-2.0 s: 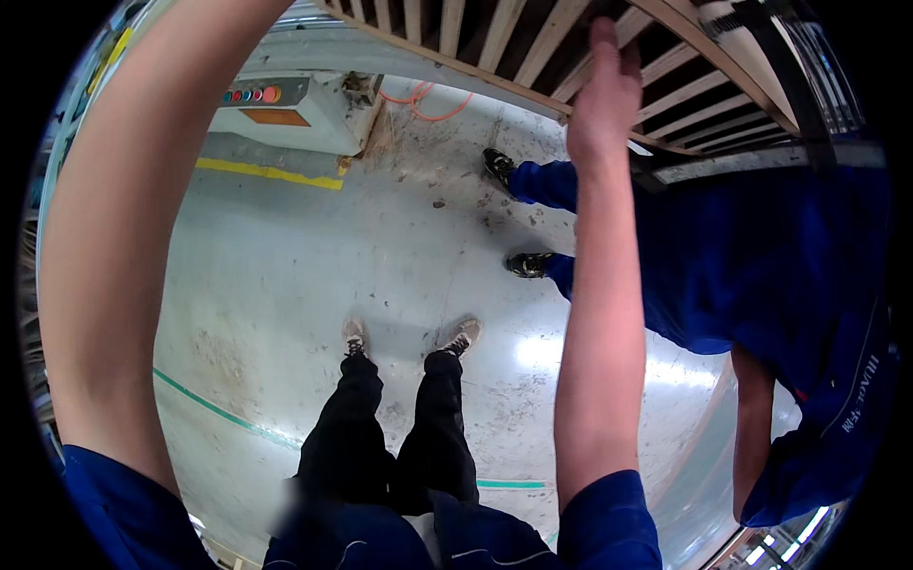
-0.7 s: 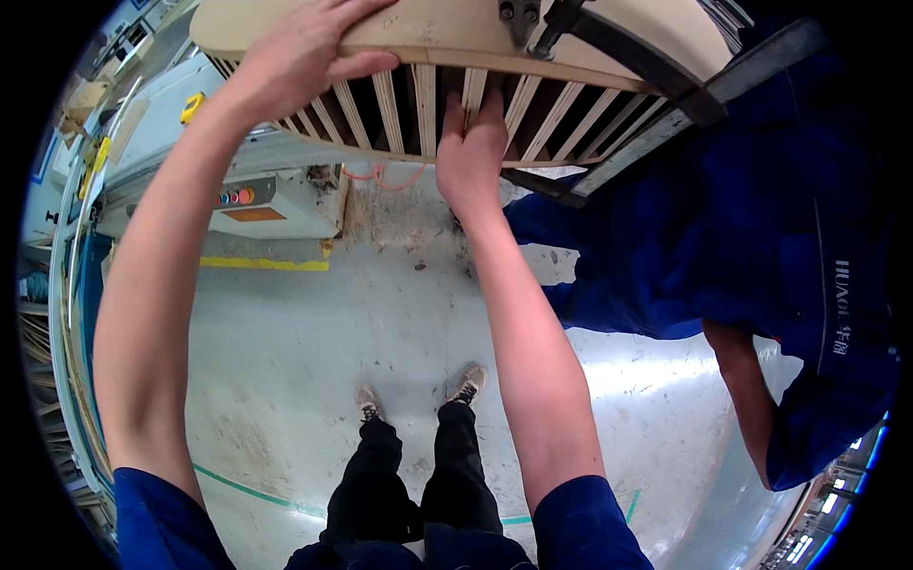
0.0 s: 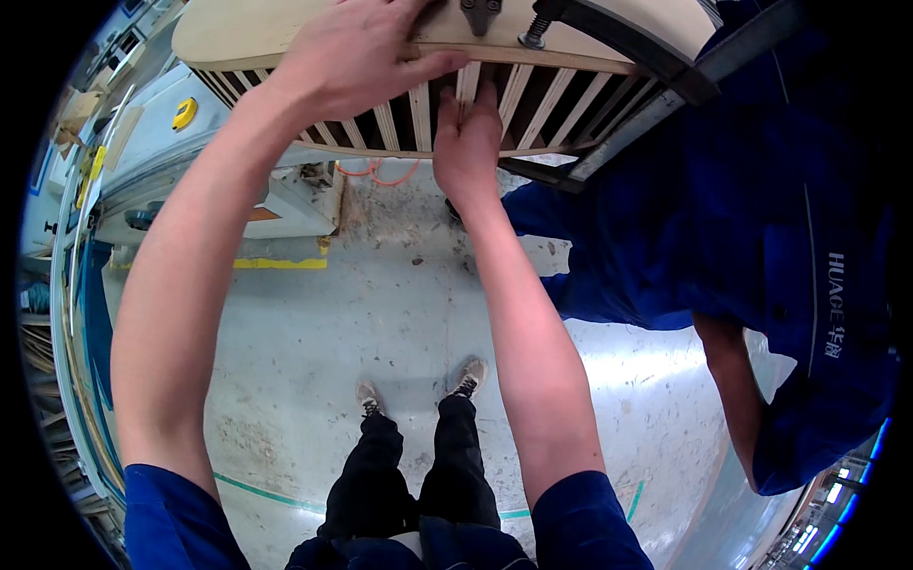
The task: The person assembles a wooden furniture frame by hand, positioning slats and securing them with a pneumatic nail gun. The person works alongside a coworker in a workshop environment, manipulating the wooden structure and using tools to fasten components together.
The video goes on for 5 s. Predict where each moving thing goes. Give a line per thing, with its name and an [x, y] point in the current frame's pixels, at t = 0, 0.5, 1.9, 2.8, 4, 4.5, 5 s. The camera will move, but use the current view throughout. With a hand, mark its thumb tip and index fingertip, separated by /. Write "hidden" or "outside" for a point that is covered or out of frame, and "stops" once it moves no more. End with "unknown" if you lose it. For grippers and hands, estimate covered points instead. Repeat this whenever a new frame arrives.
left hand: [444, 111]/[418, 33] [383, 140]/[389, 21] [407, 113]/outside [407, 89]/outside unknown

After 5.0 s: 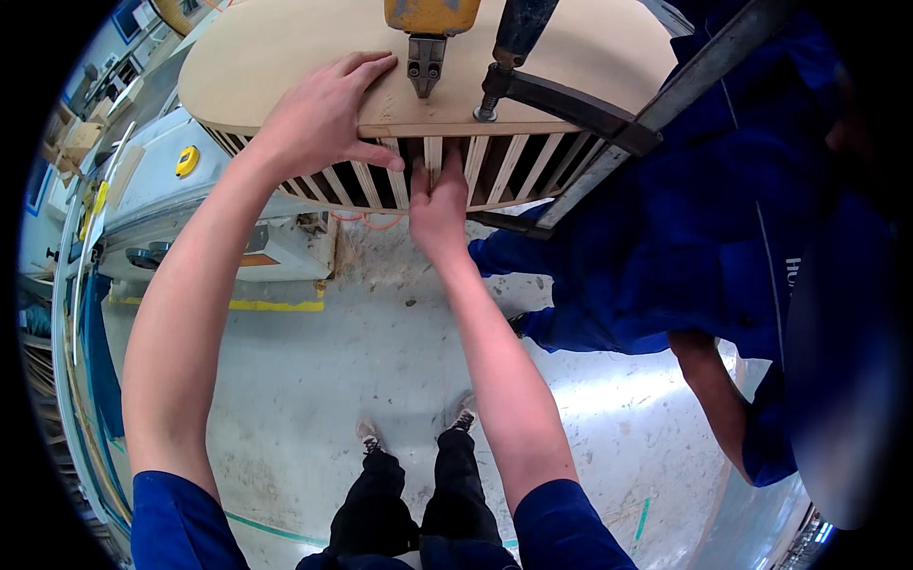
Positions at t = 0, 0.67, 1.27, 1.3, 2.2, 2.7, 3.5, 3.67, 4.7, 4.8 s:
left hand: [391, 154]/[390, 51] [383, 164]/[397, 65] [423, 89]/[432, 72] [422, 88]/[430, 74] [351, 176]/[360, 155] [393, 410]/[396, 405] [411, 454]/[412, 450] [411, 452]/[411, 449] [343, 474]/[342, 477] [321, 508]/[324, 515]
right hand: [422, 161]/[439, 132] [419, 165]/[438, 137] [420, 161]/[440, 133] [418, 159]/[440, 130] [400, 176]/[408, 137] [420, 158]/[425, 136] [426, 128]/[432, 116] [423, 130]/[427, 116] [445, 156]/[462, 132] [442, 144]/[449, 131]

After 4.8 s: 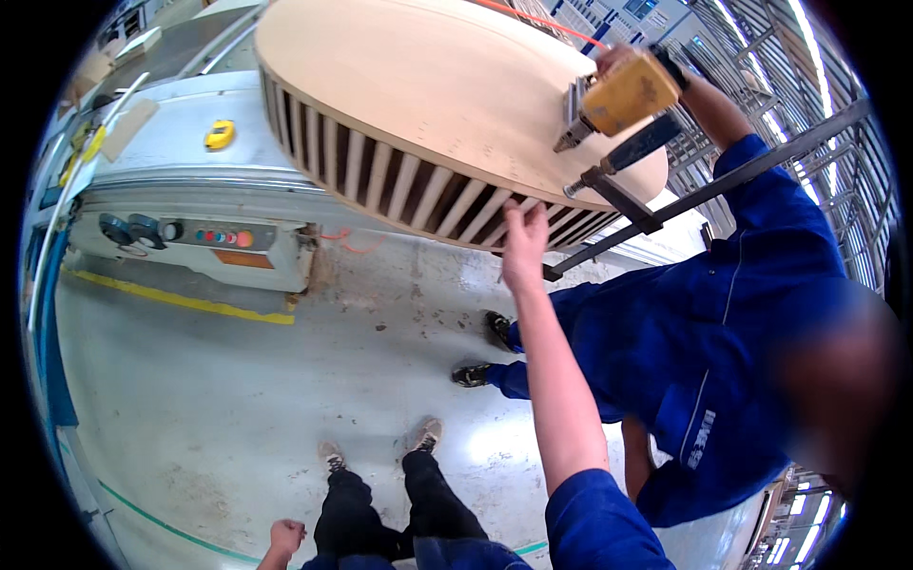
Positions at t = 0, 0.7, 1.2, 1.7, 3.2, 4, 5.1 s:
left hand: [303, 523]/[304, 530] [211, 425]/[215, 428] [236, 321]/[238, 321] [537, 193]/[550, 156] [539, 211]/[553, 177] [455, 177]/[409, 147] [535, 242]/[506, 217]
right hand: [515, 200]/[517, 190] [546, 223]/[537, 215] [526, 220]/[514, 211] [486, 204]/[510, 195] [493, 226]/[512, 216] [521, 317]/[519, 266] [680, 243]/[673, 200]

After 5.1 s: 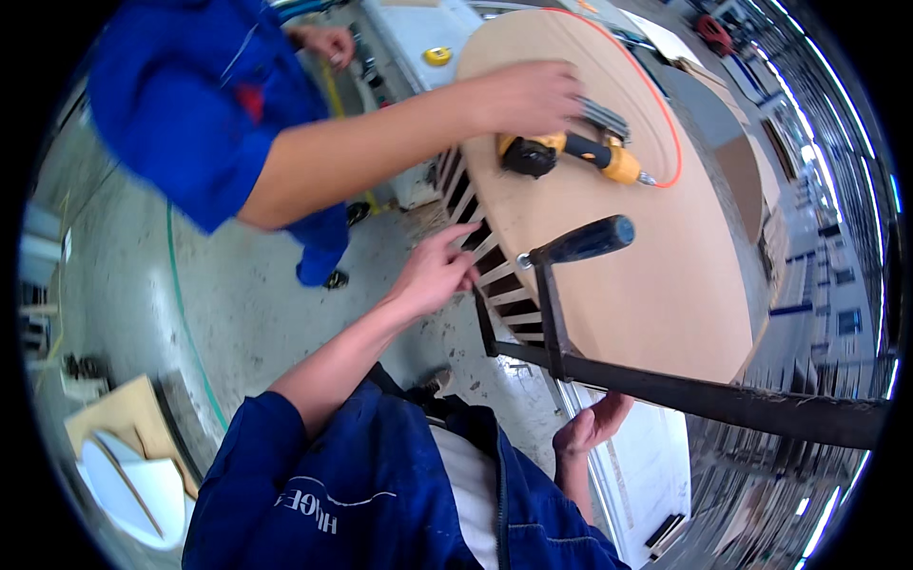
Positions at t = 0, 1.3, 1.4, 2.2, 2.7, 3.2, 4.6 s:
left hand: [470, 257]/[477, 229] [509, 300]/[504, 250] [498, 299]/[491, 257] [484, 351]/[480, 328] [522, 346]/[513, 328] [484, 337]/[475, 316] [519, 257]/[531, 249]
right hand: [584, 405]/[627, 374] [546, 343]/[561, 307] [530, 363]/[548, 304] [568, 209]/[566, 217] [579, 192]/[592, 217] [576, 182]/[582, 208] [607, 197]/[611, 229]

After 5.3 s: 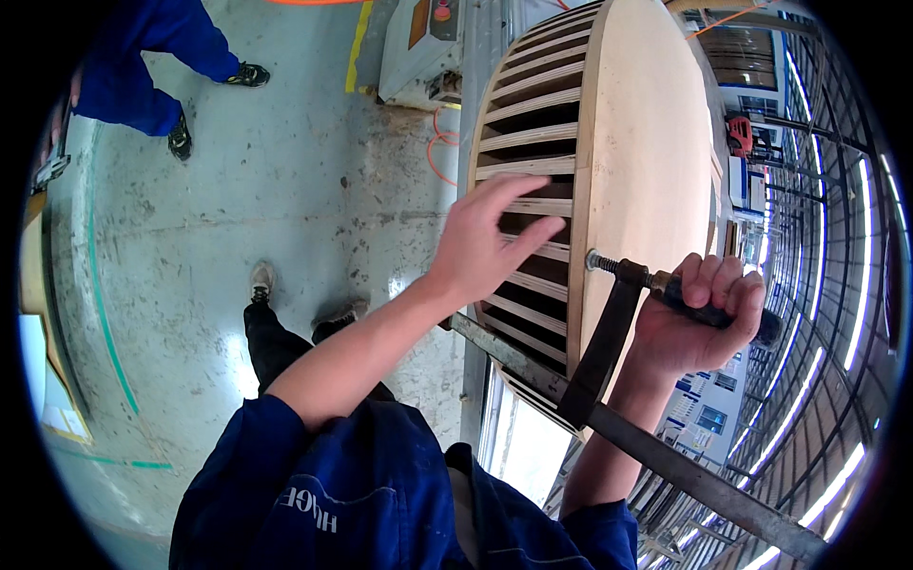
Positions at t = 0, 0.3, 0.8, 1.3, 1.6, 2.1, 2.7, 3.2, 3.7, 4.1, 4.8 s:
left hand: [559, 219]/[544, 181] [576, 224]/[554, 199] [554, 233]/[566, 199] [558, 231]/[566, 204] [486, 221]/[484, 187] [475, 219]/[477, 199] [465, 234]/[472, 210] [512, 235]/[512, 191] [567, 149]/[572, 121] [558, 156]/[585, 133] [577, 100]/[581, 63]
right hand: [765, 286]/[732, 312] [750, 350]/[697, 267] [690, 185]/[667, 168] [658, 174]/[650, 163] [658, 172]/[649, 160] [665, 176]/[660, 165] [665, 175]/[660, 164] [660, 177]/[654, 166] stops

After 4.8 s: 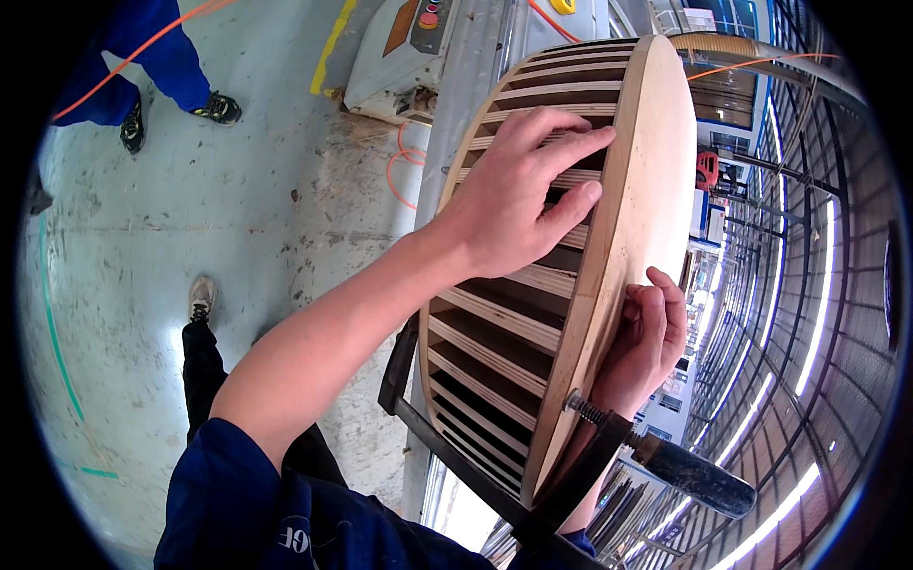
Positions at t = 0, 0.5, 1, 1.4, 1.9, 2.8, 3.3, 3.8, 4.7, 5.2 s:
large steel F-clamp with dark blue handle: [538, 529] [538, 529] [538, 529] [540, 535] [549, 549] [560, 560] stops
left hand: [591, 183]/[606, 132] [542, 295]/[547, 231] [517, 365]/[531, 341] [516, 358]/[523, 333] [461, 420]/[472, 377] [465, 451]/[467, 421] [461, 443]/[459, 405] [456, 439]/[452, 401] [459, 439]/[456, 411] [460, 436]/[455, 409]
right hand: [656, 288]/[652, 271] [660, 276]/[651, 257] [766, 519]/[769, 468] [769, 461]/[727, 468] [770, 451]/[728, 459] [730, 444]/[696, 420] [575, 362]/[563, 374] [594, 395]/[578, 391] [578, 366]/[570, 374] [582, 370]/[571, 379]

